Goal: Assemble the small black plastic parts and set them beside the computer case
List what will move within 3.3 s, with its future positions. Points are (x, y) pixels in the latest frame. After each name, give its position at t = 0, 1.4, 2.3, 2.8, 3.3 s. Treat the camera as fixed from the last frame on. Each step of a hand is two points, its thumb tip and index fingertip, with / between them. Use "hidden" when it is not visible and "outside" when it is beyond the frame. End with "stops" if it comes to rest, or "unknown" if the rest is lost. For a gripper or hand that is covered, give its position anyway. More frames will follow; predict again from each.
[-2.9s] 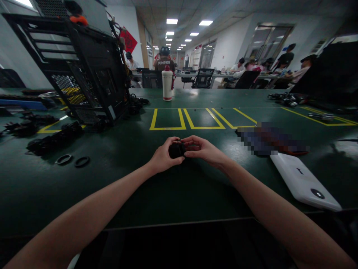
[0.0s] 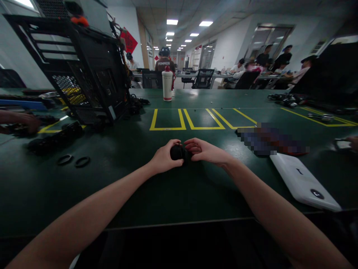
black round threaded plastic part: (177, 152) (174, 152) (106, 170) (73, 163) (105, 127)
large black plastic ring nut: (187, 152) (195, 153) (109, 185) (59, 208) (68, 203)
left hand: (183, 162)/(182, 142) (181, 159)/(182, 138) (111, 175)/(120, 162) (78, 168)/(84, 162) (107, 131)/(108, 126)
right hand: (192, 161)/(184, 146) (193, 164)/(189, 148) (99, 194)/(115, 154) (66, 201)/(77, 166) (136, 198)/(126, 183)

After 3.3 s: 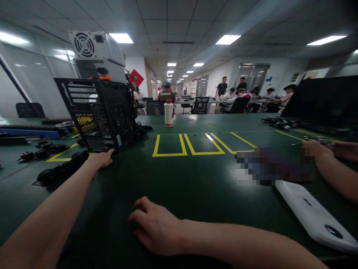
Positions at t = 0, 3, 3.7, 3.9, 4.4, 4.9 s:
black plastic connector with collar: hidden (117, 163) (115, 166) (113, 167) (113, 166) (112, 173)
right hand: (137, 237)/(128, 219) (154, 227)/(148, 217) (154, 227)/(147, 219) (153, 226)/(147, 218) (154, 229)/(148, 220) (156, 231)/(151, 222)

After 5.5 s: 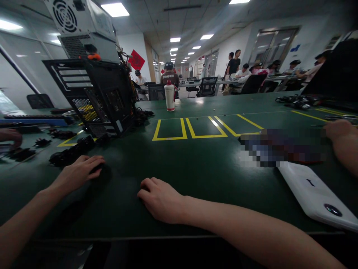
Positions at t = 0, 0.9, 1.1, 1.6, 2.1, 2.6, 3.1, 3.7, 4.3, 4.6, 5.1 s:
black plastic connector with collar: (97, 168) (118, 171) (159, 175) (176, 149) (170, 152) (172, 153) stops
left hand: (100, 169)/(106, 163) (126, 173)/(130, 170) (163, 176)/(164, 172) (181, 159)/(178, 145) (178, 164)/(176, 141) (174, 162)/(175, 146) (176, 158)/(175, 152) (176, 157)/(176, 153) (176, 159)/(175, 152) stops
right hand: (142, 206)/(138, 198) (117, 226)/(122, 214) (172, 184)/(170, 181) (178, 155)/(177, 148) (178, 157)/(178, 148) (179, 160)/(180, 148) (183, 157)/(182, 147) (184, 158)/(182, 149) (184, 160)/(182, 149) stops

